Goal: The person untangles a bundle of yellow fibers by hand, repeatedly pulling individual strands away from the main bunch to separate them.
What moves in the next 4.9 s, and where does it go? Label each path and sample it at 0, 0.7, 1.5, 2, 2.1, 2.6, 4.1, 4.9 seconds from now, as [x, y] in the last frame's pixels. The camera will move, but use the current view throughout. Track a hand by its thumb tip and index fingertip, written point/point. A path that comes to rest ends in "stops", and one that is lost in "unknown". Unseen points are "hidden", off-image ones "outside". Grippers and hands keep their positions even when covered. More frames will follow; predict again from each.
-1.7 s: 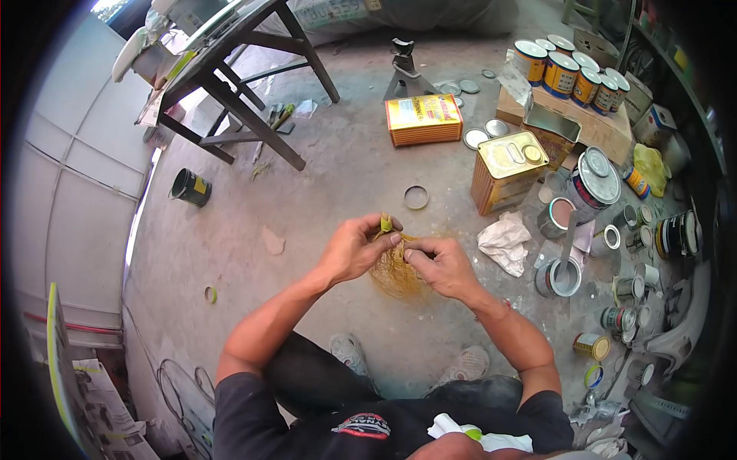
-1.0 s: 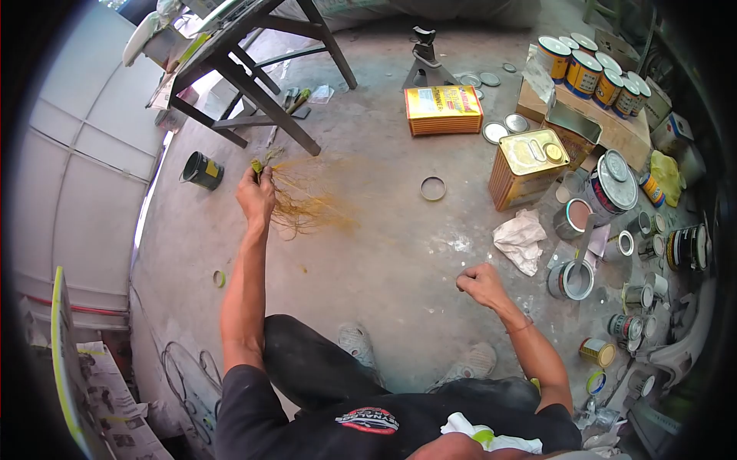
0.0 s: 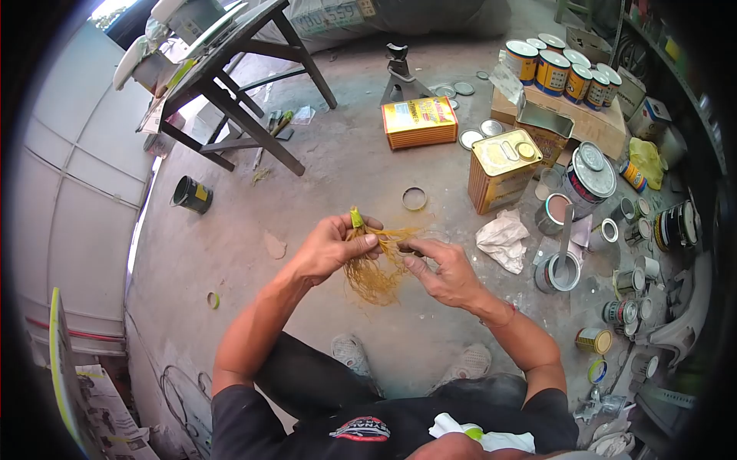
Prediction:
bundle of yellow fibers with taped end: [371, 264] [398, 264] [321, 225] [384, 266] [382, 268] [376, 267] [226, 225] [394, 277]
left hand: [377, 236]/[380, 229] [398, 247]/[398, 244] [320, 208]/[321, 201] [393, 251]/[397, 248] [395, 249]/[399, 245] [379, 244]/[379, 238] [182, 194]/[189, 203] [403, 254]/[399, 253]
right hand: [408, 258]/[407, 245] [414, 255]/[413, 251] [441, 254]/[441, 248] [400, 258]/[395, 256] [399, 263]/[393, 262] [397, 257]/[395, 258] [469, 270]/[467, 272] [411, 262]/[402, 268]

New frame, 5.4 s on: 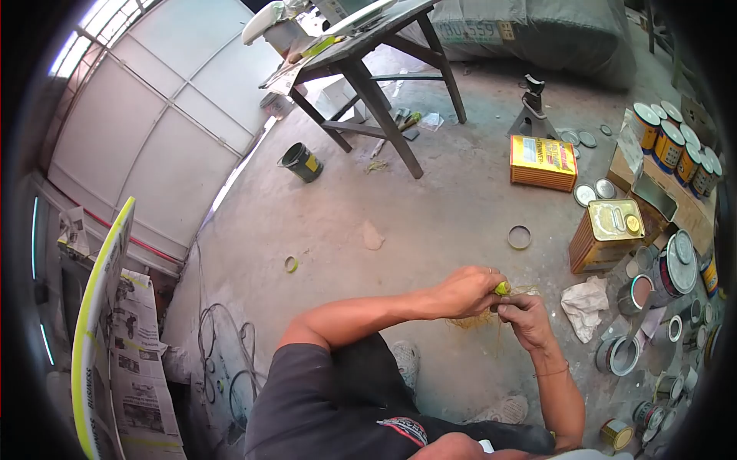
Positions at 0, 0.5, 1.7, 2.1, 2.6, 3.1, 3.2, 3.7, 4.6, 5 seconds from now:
bundle of yellow fibers with taped end: [493, 308] [489, 308] [476, 293] [487, 296] [501, 307] [496, 307] [485, 289] [422, 239] [487, 312] [405, 211]
left hand: [498, 298]/[497, 291] [495, 297]/[497, 285] [475, 275]/[466, 272] [498, 281]/[497, 280] [491, 298]/[504, 292] [502, 293]/[501, 295] [495, 257]/[496, 264] [402, 187]/[404, 191] [500, 291]/[501, 286] [373, 177]/[377, 174]
right hand: [501, 309]/[495, 303] [503, 305]/[496, 305] [595, 284]/[595, 277] [499, 308]/[498, 296] [505, 307]/[496, 309] [508, 306]/[505, 314] [509, 307]/[505, 310] [540, 333]/[542, 335] [495, 304]/[488, 307] [554, 337]/[556, 339]

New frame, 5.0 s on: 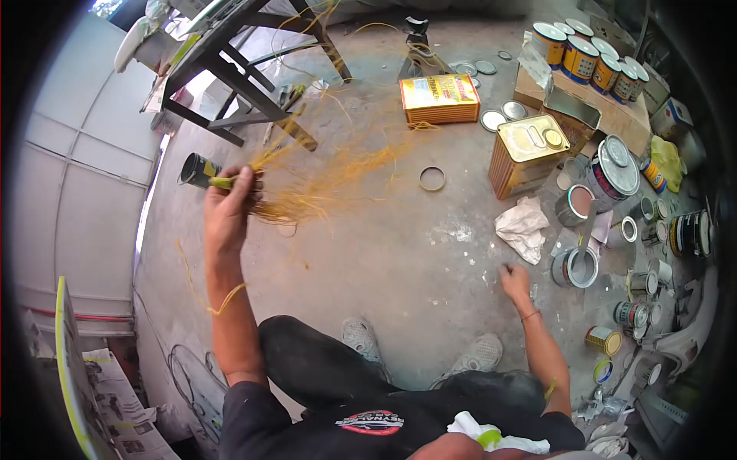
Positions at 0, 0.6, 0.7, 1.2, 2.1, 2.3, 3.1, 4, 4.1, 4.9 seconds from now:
bundle of yellow fibers with taped end: [288, 193] [411, 274] [417, 271] [416, 269] [271, 214] [306, 202] [421, 276] [302, 212] [366, 255] [423, 272]
left hand: [242, 169]/[248, 164] [411, 239]/[416, 235] [413, 245]/[411, 234] [417, 235]/[419, 237] [222, 188]/[225, 198] [310, 187]/[305, 191] [412, 261]/[416, 253] [310, 180]/[309, 188] [377, 217]/[370, 222] [419, 253]/[419, 243]
right hand: [500, 268]/[503, 269] [411, 257]/[403, 255] [417, 254]/[407, 251] [425, 245]/[417, 242] [486, 271]/[481, 279] [475, 235]/[471, 235] [428, 265]/[418, 263] [485, 233]/[481, 235] [445, 252]/[443, 244] [433, 257]/[428, 249]

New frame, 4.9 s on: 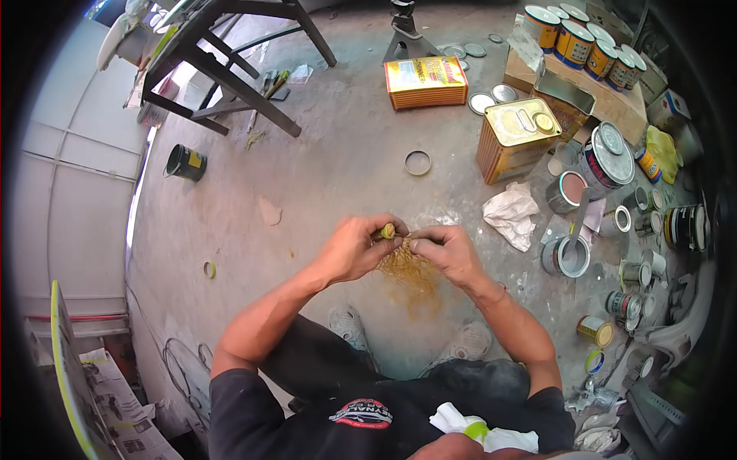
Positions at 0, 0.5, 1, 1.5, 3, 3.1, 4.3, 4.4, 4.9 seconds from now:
bundle of yellow fibers with taped end: [403, 262] [397, 267] [301, 202] [390, 254] [383, 233] [381, 232] [383, 241] [383, 241] [383, 230]
left hand: [398, 243]/[398, 232] [381, 251]/[398, 243] [278, 160]/[282, 160] [405, 232]/[403, 224] [383, 207]/[382, 200] [383, 207]/[382, 200] [396, 213]/[398, 212] [394, 212]/[396, 214] [388, 207]/[387, 197]
right hand: [413, 247]/[409, 238] [410, 260]/[409, 258] [481, 235]/[481, 233] [410, 245]/[403, 241] [409, 265]/[405, 271] [408, 265]/[405, 267] [408, 238]/[405, 229] [410, 239]/[408, 226] [419, 236]/[420, 228]

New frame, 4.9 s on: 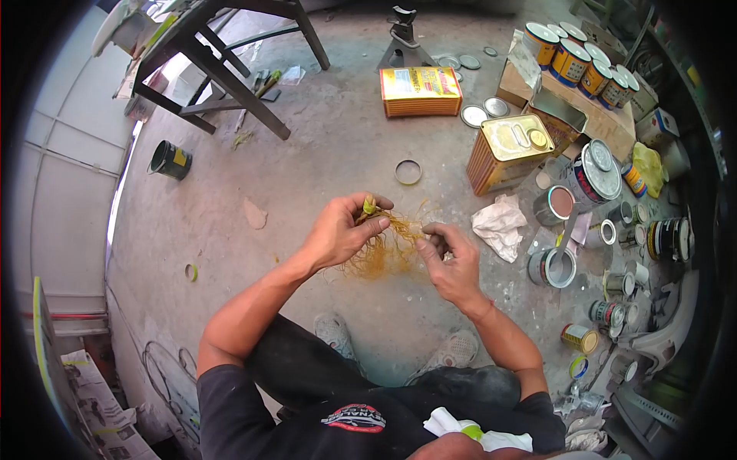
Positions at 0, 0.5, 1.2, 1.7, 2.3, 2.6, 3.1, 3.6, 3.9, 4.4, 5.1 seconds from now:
bundle of yellow fibers with taped end: [382, 242] [390, 253] [395, 250] [372, 233] [245, 198] [378, 244] [397, 272] [364, 231] [273, 209] [387, 251] [400, 267]
left hand: [390, 219]/[387, 208] [393, 241]/[403, 228] [397, 233]/[405, 221] [374, 195]/[375, 192] [242, 175]/[237, 166] [381, 238]/[388, 220] [407, 256]/[406, 252] [344, 173]/[344, 177] [204, 168]/[209, 172] [394, 215]/[394, 203] [414, 250]/[417, 233]
right hand: [418, 247]/[418, 240] [418, 253]/[418, 242] [418, 249]/[405, 248] [414, 259]/[410, 251] [461, 276]/[461, 272] [416, 267]/[417, 241] [426, 260]/[420, 254] [412, 277]/[412, 271] [468, 262]/[465, 259] [406, 238]/[403, 224] [407, 265]/[406, 253]

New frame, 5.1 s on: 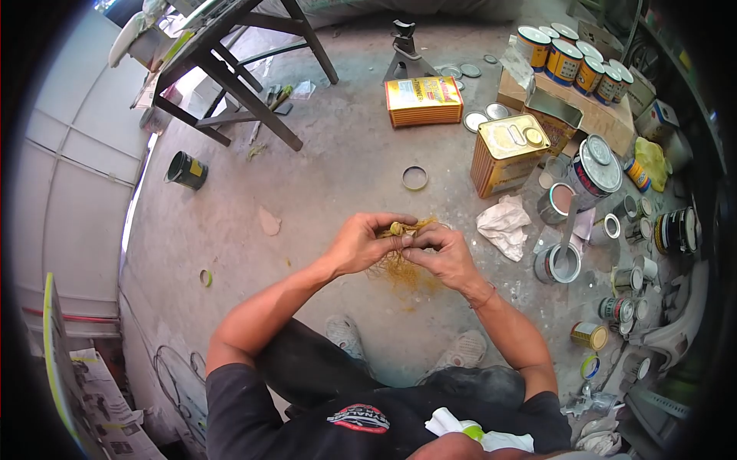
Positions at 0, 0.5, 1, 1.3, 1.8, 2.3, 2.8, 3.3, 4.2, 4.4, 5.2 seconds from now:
bundle of yellow fibers with taped end: [401, 255] [316, 201] [306, 209] [397, 244] [395, 224] [275, 192] [390, 249] [399, 251] [251, 207] [322, 213] [408, 260]
left hand: [412, 238]/[416, 223] [265, 157]/[264, 156] [308, 179]/[311, 176] [403, 223]/[401, 209] [385, 195]/[385, 184] [246, 177]/[245, 173] [394, 215]/[393, 207] [397, 218]/[399, 210] [224, 184]/[223, 187] [318, 179]/[321, 177] [406, 242]/[409, 227]
right hand: [407, 253]/[407, 243] [418, 272]/[415, 273] [462, 226]/[460, 231] [404, 236]/[400, 226] [423, 237]/[413, 243] [494, 248]/[486, 253] [404, 238]/[399, 230] [418, 248]/[412, 248] [480, 260]/[475, 264] [446, 250]/[446, 249] [419, 251]/[413, 246]

